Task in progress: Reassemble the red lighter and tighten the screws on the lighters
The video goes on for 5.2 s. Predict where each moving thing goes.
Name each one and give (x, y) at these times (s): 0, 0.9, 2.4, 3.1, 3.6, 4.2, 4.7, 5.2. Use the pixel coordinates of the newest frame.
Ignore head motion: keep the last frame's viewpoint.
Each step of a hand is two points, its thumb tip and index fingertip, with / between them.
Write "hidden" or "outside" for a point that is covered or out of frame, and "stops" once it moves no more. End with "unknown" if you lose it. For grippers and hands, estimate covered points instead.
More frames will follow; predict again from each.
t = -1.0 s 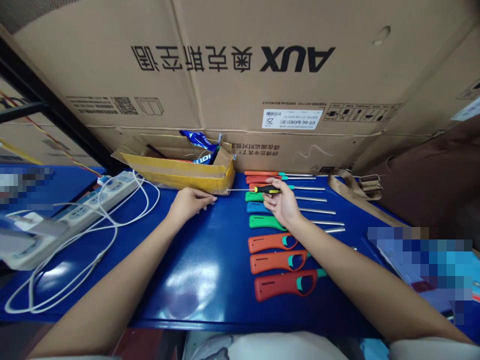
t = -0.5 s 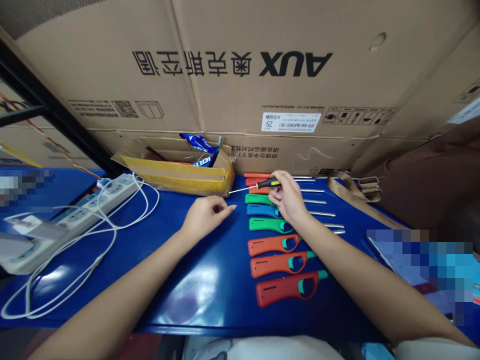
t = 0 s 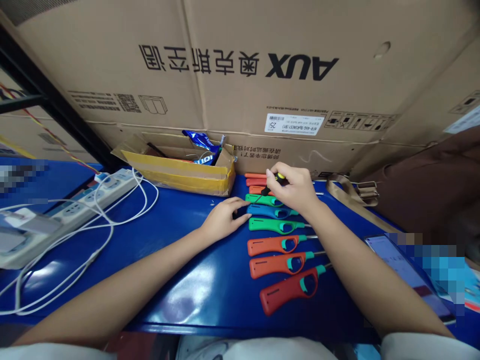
black and yellow screwdriver: (268, 189) (255, 188) (260, 189) stops
right hand: (268, 174)/(272, 184) (253, 172)/(256, 181) (257, 171)/(262, 181) (254, 173)/(258, 183) (256, 177)/(254, 175) stops

